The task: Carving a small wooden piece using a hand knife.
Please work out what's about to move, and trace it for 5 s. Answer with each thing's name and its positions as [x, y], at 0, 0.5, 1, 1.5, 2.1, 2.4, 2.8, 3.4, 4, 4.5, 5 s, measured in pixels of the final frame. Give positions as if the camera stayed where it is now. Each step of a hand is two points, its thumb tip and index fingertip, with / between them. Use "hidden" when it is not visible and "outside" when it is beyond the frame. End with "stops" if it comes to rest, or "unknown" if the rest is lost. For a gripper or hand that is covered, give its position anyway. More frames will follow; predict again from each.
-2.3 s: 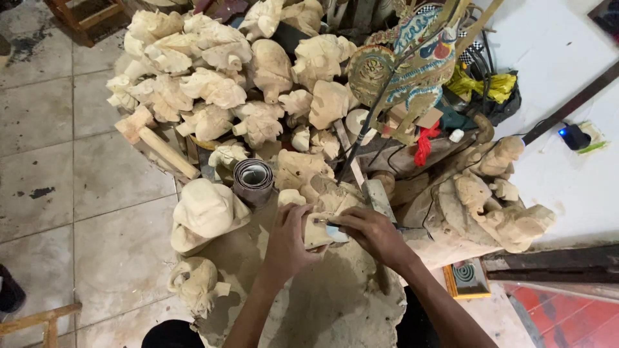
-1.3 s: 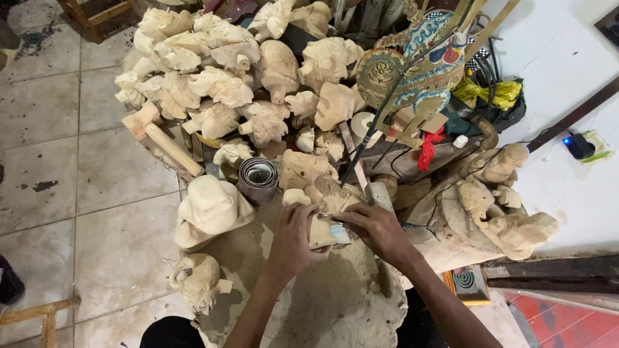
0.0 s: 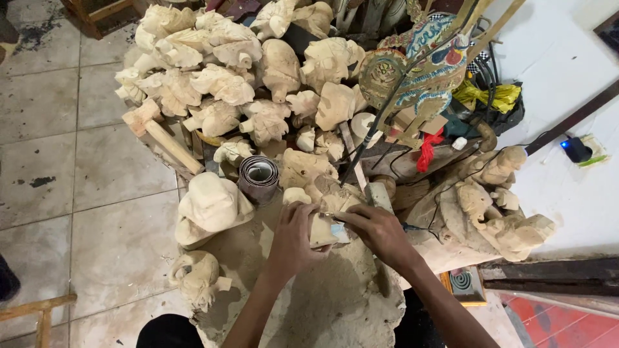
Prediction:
slim black corded carving tool: [340, 220] [341, 223] [341, 237] [345, 236] [343, 227] [339, 226] [337, 228] [339, 230] [335, 237] [335, 231] [332, 226]
right hand: [345, 225]/[338, 219] [345, 228]/[339, 222] [342, 239]/[336, 236] [347, 239]/[343, 237] [348, 232]/[341, 225] [342, 233]/[336, 223] [343, 232]/[336, 223] [343, 234]/[337, 224] [337, 238]/[333, 227] [343, 239]/[330, 225] [338, 231]/[332, 227]

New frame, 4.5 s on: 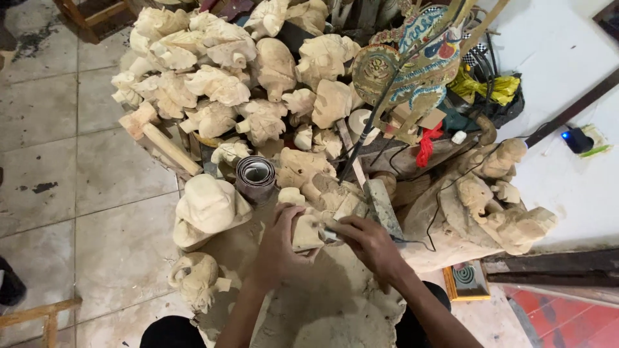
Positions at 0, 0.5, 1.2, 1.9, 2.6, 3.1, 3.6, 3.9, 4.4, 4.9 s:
left hand: [319, 248]/[307, 208] [319, 250]/[307, 209] [322, 251]/[310, 212] [317, 250]/[310, 211] [321, 245]/[305, 206] [319, 244]/[306, 208] [321, 244]/[306, 205] [319, 241]/[307, 204] [323, 245]/[312, 207] [328, 240]/[315, 205]
right hand: [342, 238]/[328, 224] [336, 230]/[330, 226] [340, 241]/[332, 237] [346, 235]/[337, 222] [338, 239]/[329, 230] [343, 237]/[334, 225] [339, 240]/[330, 230] [338, 233]/[330, 224] [339, 233]/[332, 225] [348, 236]/[343, 223]

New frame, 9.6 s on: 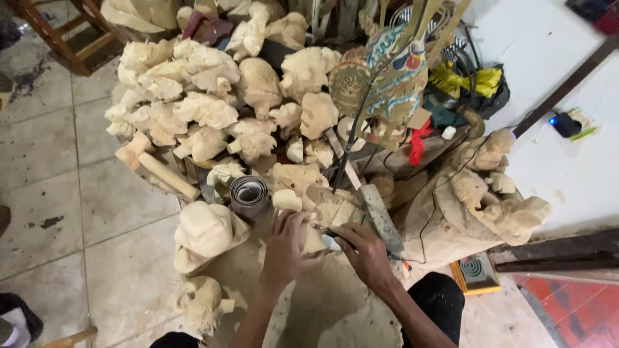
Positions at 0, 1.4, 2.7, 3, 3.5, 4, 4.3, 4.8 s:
slim black corded carving tool: [332, 233] [337, 245] [330, 242] [328, 244] [332, 226] [325, 235] stops
left hand: [330, 248]/[309, 214] [324, 251]/[310, 212] [318, 256]/[307, 215] [319, 256]/[308, 214] [319, 252]/[304, 211] stops
right hand: [338, 240]/[332, 226] [342, 249]/[336, 242] [335, 241]/[327, 235] [334, 246]/[326, 239] [337, 230]/[330, 221] [330, 235]/[323, 228] stops

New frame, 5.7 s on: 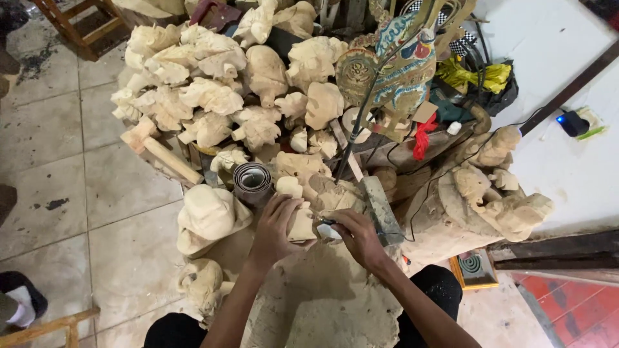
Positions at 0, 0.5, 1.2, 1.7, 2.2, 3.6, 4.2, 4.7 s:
slim black corded carving tool: [329, 221] [338, 214] [322, 224] [322, 225] [320, 232] stops
left hand: [314, 239]/[301, 201] [312, 243]/[295, 204] [310, 249]/[295, 208] [309, 249]/[296, 207] [312, 249]/[299, 207] [303, 248]/[304, 204] [310, 242]/[306, 202] [311, 244]/[308, 203]
right hand: [330, 223]/[326, 213] [343, 217]/[337, 206] [325, 227]/[321, 216] [326, 227]/[319, 216] [324, 233]/[315, 225] [322, 237]/[314, 230] [325, 235]/[316, 229] [329, 235]/[320, 230]

